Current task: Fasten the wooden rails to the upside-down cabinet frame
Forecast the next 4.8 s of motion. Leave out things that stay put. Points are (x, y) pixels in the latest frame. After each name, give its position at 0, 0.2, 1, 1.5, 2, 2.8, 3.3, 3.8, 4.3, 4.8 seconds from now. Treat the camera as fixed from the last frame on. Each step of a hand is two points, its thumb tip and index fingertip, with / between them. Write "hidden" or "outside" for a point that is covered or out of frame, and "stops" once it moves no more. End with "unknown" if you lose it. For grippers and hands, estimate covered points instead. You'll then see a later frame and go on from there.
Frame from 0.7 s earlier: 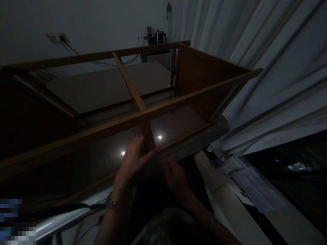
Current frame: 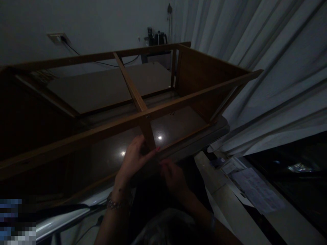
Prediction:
right hand: (164, 166)/(159, 166) (162, 167)/(156, 168) (170, 162)/(165, 161) (168, 165)/(163, 164) (168, 167)/(162, 165) (165, 166)/(158, 165) (163, 169)/(155, 166) (162, 166)/(160, 160) (161, 166)/(159, 174) (163, 164)/(153, 174)

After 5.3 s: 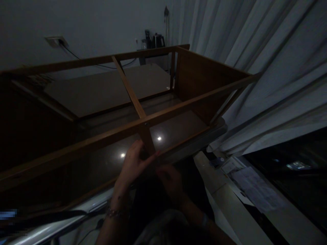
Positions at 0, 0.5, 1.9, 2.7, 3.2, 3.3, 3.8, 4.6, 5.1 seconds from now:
right hand: (158, 171)/(155, 173) (157, 176)/(154, 171) (163, 172)/(161, 169) (161, 170)/(160, 162) (159, 176)/(155, 166) (158, 176)/(155, 167) (157, 175)/(156, 169) (163, 168)/(158, 170) (162, 171)/(163, 168)

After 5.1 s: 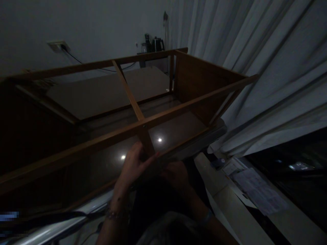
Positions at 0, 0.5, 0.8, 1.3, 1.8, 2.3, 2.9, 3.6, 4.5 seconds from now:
right hand: (162, 173)/(163, 170) (160, 170)/(160, 171) (159, 175)/(155, 170) (158, 176)/(155, 172) (156, 176)/(154, 171) (155, 175)/(154, 171) (155, 175)/(149, 172) (159, 173)/(157, 174) (158, 172)/(162, 176)

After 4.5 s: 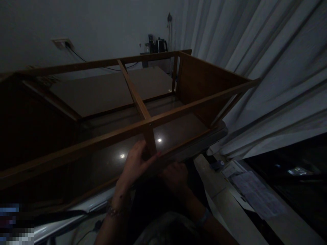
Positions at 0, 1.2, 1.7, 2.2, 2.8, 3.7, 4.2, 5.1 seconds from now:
right hand: (159, 172)/(162, 176) (167, 167)/(161, 179) (161, 171)/(164, 173) (164, 169)/(156, 179) (163, 170)/(160, 169) (166, 176)/(157, 171) (159, 173)/(157, 171) (165, 169)/(158, 170)

